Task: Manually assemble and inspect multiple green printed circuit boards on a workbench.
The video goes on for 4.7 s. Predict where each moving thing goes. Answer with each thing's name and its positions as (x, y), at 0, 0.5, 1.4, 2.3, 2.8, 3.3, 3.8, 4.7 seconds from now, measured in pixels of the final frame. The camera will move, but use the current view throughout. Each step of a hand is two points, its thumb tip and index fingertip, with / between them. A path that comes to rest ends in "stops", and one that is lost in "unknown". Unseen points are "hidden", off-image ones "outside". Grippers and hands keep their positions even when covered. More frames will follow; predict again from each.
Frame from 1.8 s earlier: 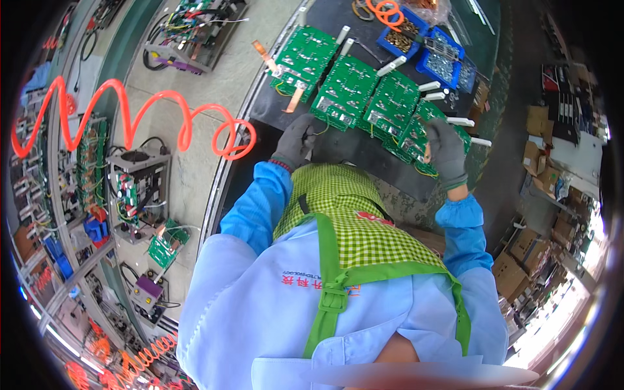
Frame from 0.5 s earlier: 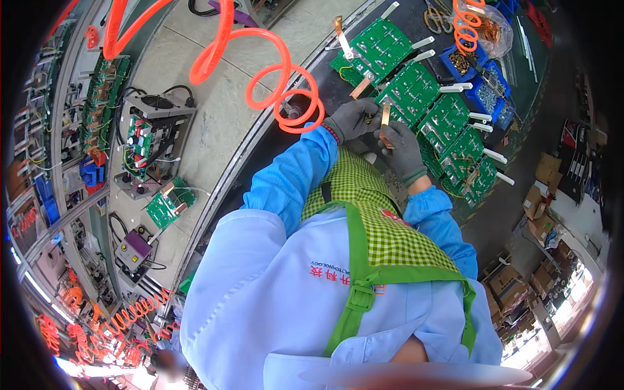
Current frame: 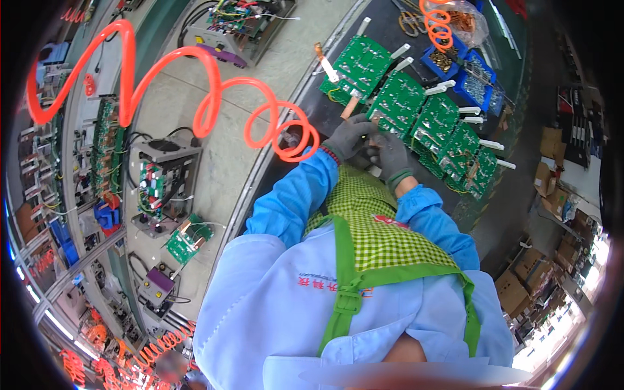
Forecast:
bent copper strip: (373, 132) (366, 134) (356, 142) (350, 145) (359, 141) (367, 136) stops
left hand: (375, 138)/(379, 129) (368, 121)/(370, 125) (350, 125)/(352, 128) (351, 127)/(350, 131) (363, 127)/(363, 132) (374, 124)/(374, 125) stops
right hand: (377, 133)/(371, 137) (435, 139)/(431, 131) (486, 100)/(484, 96) (475, 97)/(469, 93) (489, 84)/(490, 79) (378, 118)/(379, 115) (386, 114)/(382, 105) (379, 117)/(379, 110)

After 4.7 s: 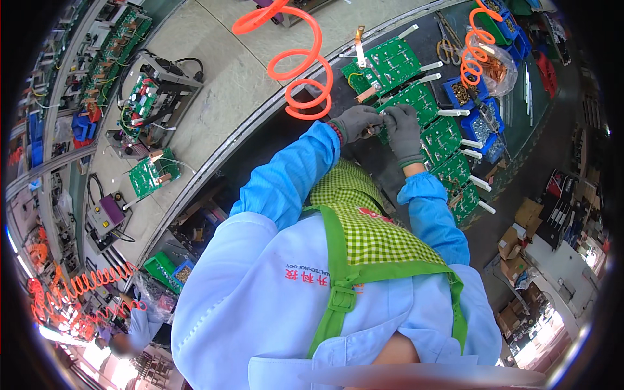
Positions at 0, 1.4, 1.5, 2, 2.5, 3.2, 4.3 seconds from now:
bent copper strip: (445, 180) (445, 180) (445, 180) (445, 180) (444, 179) (402, 168) (410, 146)
left hand: (380, 125)/(381, 126) (375, 118)/(377, 119) (375, 116)/(377, 118) (365, 117)/(369, 116) (349, 158)/(351, 158) (383, 130)/(387, 135) (385, 139)/(389, 140)
right hand: (387, 116)/(388, 110) (383, 118)/(385, 112) (385, 117)/(385, 110) (388, 133)/(387, 122) (447, 185)/(449, 180) (403, 169)/(396, 170) (427, 141)/(430, 137)

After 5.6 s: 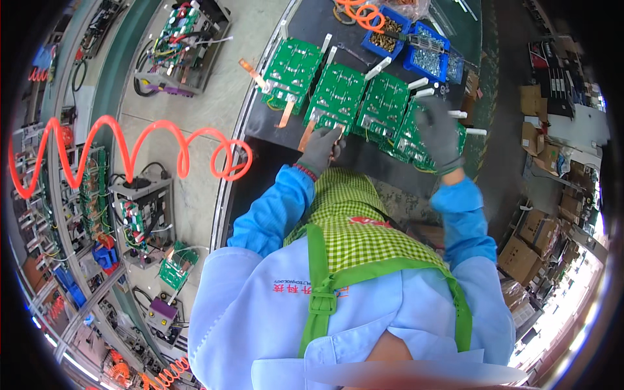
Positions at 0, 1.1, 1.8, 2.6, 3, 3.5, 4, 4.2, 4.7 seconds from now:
bent copper strip: (337, 143) (319, 156) (319, 156) (317, 159) (319, 157) (322, 158) (321, 159) (320, 160) (331, 147)
left hand: (341, 126)/(342, 136) (323, 140)/(325, 144) (323, 141)/(325, 144) (321, 139)/(324, 144) (323, 138)/(325, 142) (324, 138)/(325, 142) (323, 137)/(326, 142) (327, 137)/(330, 142) (339, 132)/(340, 135)
right hand: (418, 115)/(420, 103) (453, 72)/(453, 71) (445, 75)/(442, 71) (450, 72)/(448, 68) (451, 70)/(446, 69) (430, 70)/(426, 70) (428, 65)/(424, 62) (439, 55)/(440, 52) (347, 129)/(345, 122)

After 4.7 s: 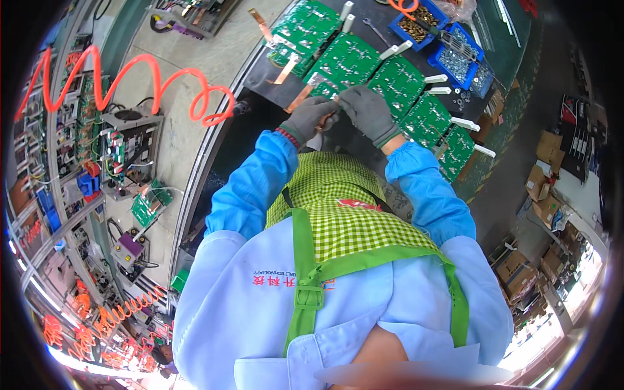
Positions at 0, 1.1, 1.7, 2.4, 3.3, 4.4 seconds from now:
left hand: (337, 105)/(338, 108) (341, 104)/(343, 107) (342, 105)/(344, 107) (344, 105)/(345, 106) (343, 106)/(346, 108) (348, 123)/(353, 123)
right hand: (345, 103)/(344, 95) (344, 98)/(345, 93) (344, 101)/(346, 93) (345, 100)/(348, 93) (344, 105)/(351, 99) (443, 141)/(447, 139)

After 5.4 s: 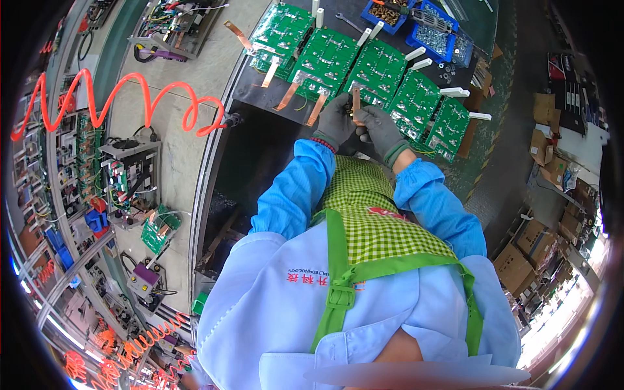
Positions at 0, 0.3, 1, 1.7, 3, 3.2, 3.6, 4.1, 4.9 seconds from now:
left hand: (347, 100)/(353, 98) (356, 101)/(362, 102) (346, 104)/(348, 107) (330, 106)/(333, 107) (336, 104)/(339, 108) (336, 105)/(337, 109) (342, 100)/(343, 106) (354, 100)/(359, 100) (358, 99)/(362, 98)
right hand: (357, 112)/(355, 118) (357, 111)/(353, 118) (476, 60)/(475, 56) (456, 55)/(457, 51) (429, 43)/(424, 42) (432, 42)/(428, 40) (454, 35)/(453, 29) (355, 90)/(353, 81) (353, 94)/(358, 76)

